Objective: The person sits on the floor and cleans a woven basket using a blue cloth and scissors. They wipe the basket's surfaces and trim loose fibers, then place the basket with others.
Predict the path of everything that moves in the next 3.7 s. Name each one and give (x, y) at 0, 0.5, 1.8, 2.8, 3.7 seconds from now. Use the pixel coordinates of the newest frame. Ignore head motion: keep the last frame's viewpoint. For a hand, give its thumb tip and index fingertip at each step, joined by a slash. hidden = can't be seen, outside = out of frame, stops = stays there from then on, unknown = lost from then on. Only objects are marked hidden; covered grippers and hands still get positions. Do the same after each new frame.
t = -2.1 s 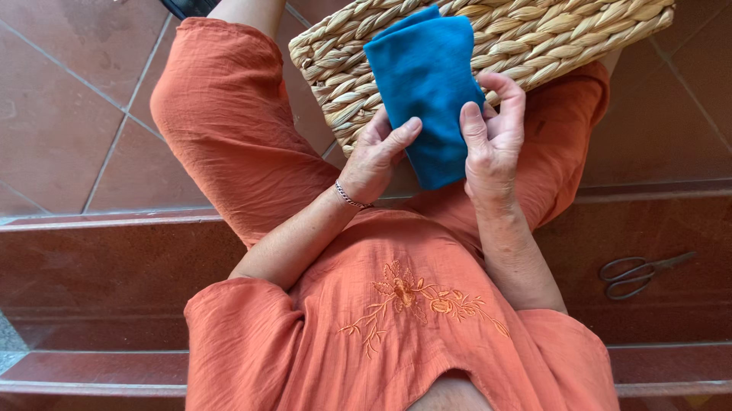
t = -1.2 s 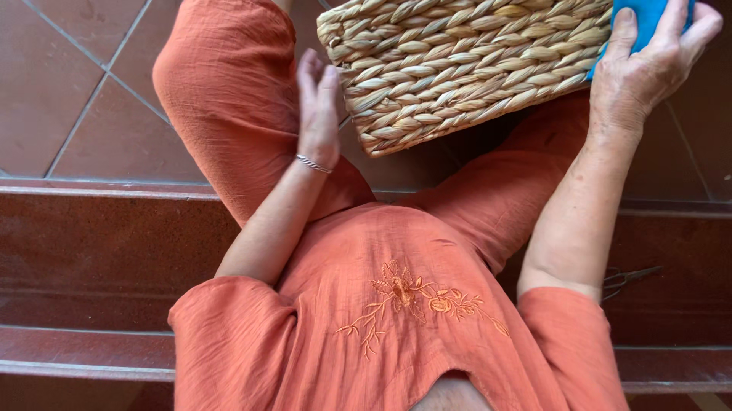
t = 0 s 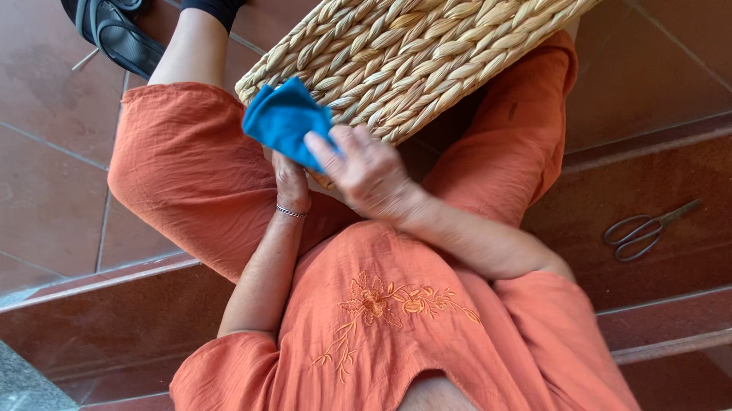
woven rectangular basket: (412, 57) (402, 71) (408, 68) (381, 77) (394, 98)
blue cloth: (288, 123) hidden (329, 158) outside hidden
left hand: (291, 137)/(288, 115) (269, 129)/(282, 111) (189, 84)/(222, 58) (240, 76)/(259, 107) (238, 84)/(253, 83)

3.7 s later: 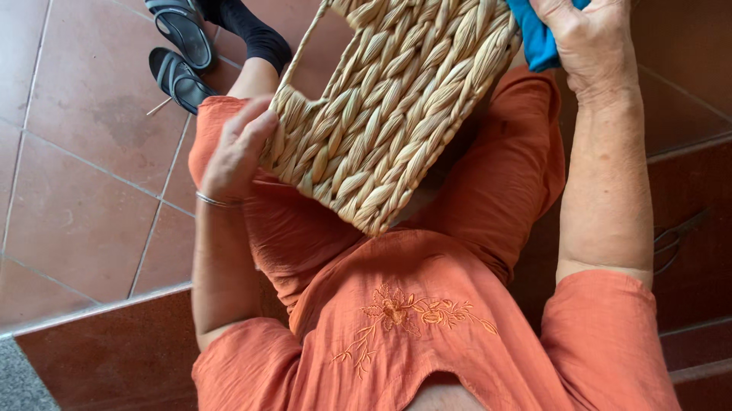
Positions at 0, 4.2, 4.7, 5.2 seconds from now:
woven rectangular basket: (395, 108) (405, 136) (412, 127) (430, 131)
blue cloth: hidden (513, 70) (440, 78) (569, 68)
left hand: (275, 104)/(286, 108) (366, 102)/(369, 112) (400, 62)/(409, 60) (435, 51)/(439, 61)

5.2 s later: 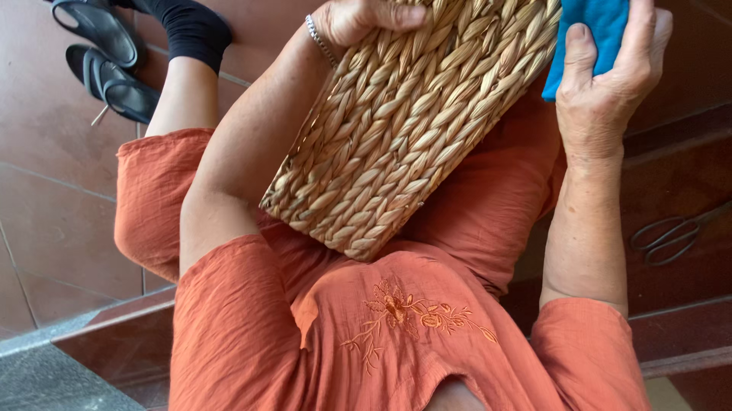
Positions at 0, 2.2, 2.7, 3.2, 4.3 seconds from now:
woven rectangular basket: (423, 114) hidden (376, 101) (391, 99) (435, 101)
blue cloth: (592, 34) (355, 167) stops
dark metal scissors: (679, 234) (679, 234) (647, 242) (635, 246) (553, 103)

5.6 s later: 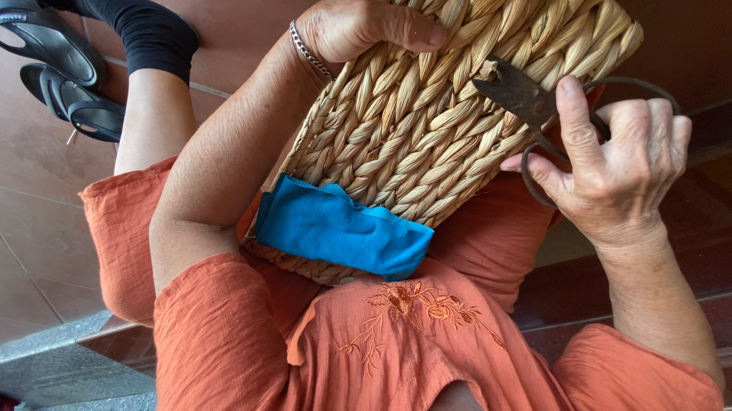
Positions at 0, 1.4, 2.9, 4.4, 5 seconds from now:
woven rectangular basket: (435, 120) (436, 123) (431, 110) (385, 164) (385, 164)
blue cloth: (341, 228) (341, 228) (341, 228) (375, 193) (383, 157)
dark metal scissors: (566, 120) (591, 132) (627, 114) (683, 234) (683, 234)
left hand: (436, 43)/(447, 30) (405, 32)/(424, 26) (376, 22)/(382, 22) (401, 214)/(343, 157) (402, 205)/(376, 124)
right hand: (516, 167)/(569, 90) (543, 170)/(603, 104) (601, 141)/(640, 94) (381, 242)/(407, 176) (408, 143)/(409, 80)

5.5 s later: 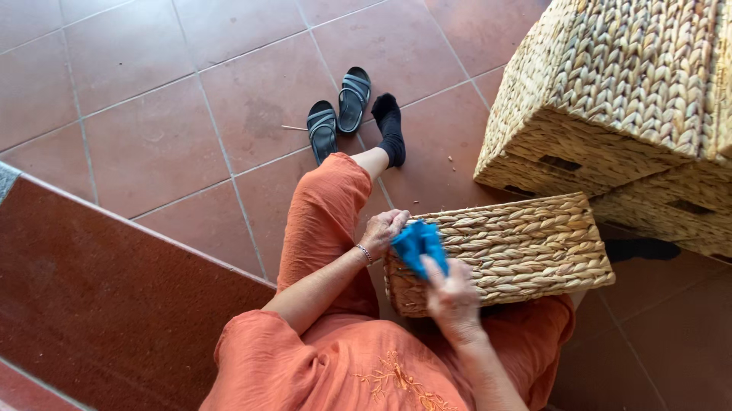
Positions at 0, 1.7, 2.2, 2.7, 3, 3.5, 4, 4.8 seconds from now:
woven rectangular basket: (501, 253) (436, 298) (441, 287) (441, 281) (470, 282) (476, 273) (473, 286) (498, 315)
blue cloth: (420, 248) hidden (367, 306) (360, 302) (355, 300) (624, 278) (650, 322) (466, 320)
left hand: (405, 213)/(404, 217) (389, 229)/(383, 247) (381, 229)/(380, 244) (374, 226)/(368, 245) (371, 223)/(366, 240) (392, 228)/(391, 229) (456, 229)/(444, 234) (423, 248)/(429, 240)

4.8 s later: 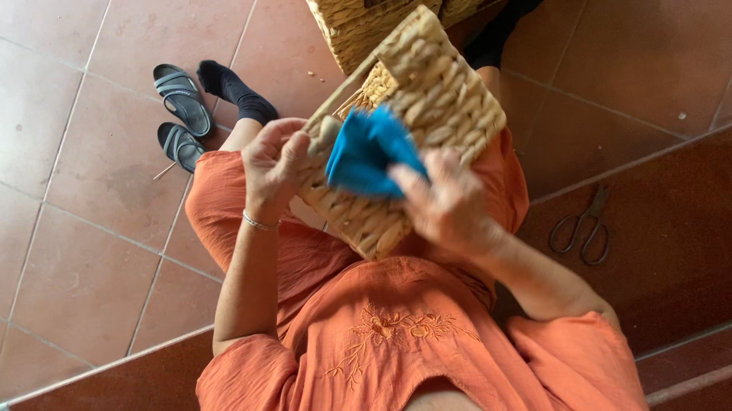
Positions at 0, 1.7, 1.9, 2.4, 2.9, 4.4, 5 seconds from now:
woven rectangular basket: (400, 131) (329, 142) (311, 163) (284, 206) (252, 182) outside outside
blue cloth: (372, 154) (421, 66) (377, 72) (401, 146) (392, 192) outside outside
left hand: (303, 135)/(306, 126) (216, 148)/(225, 148) (193, 181)/(202, 182) (140, 224)/(154, 226) (108, 202)/(133, 203) unknown
right hand: (411, 180)/(403, 162) (407, 59)/(407, 51) (374, 83)/(379, 76) (397, 146)/(400, 137) (365, 184)/(360, 164) outside outside

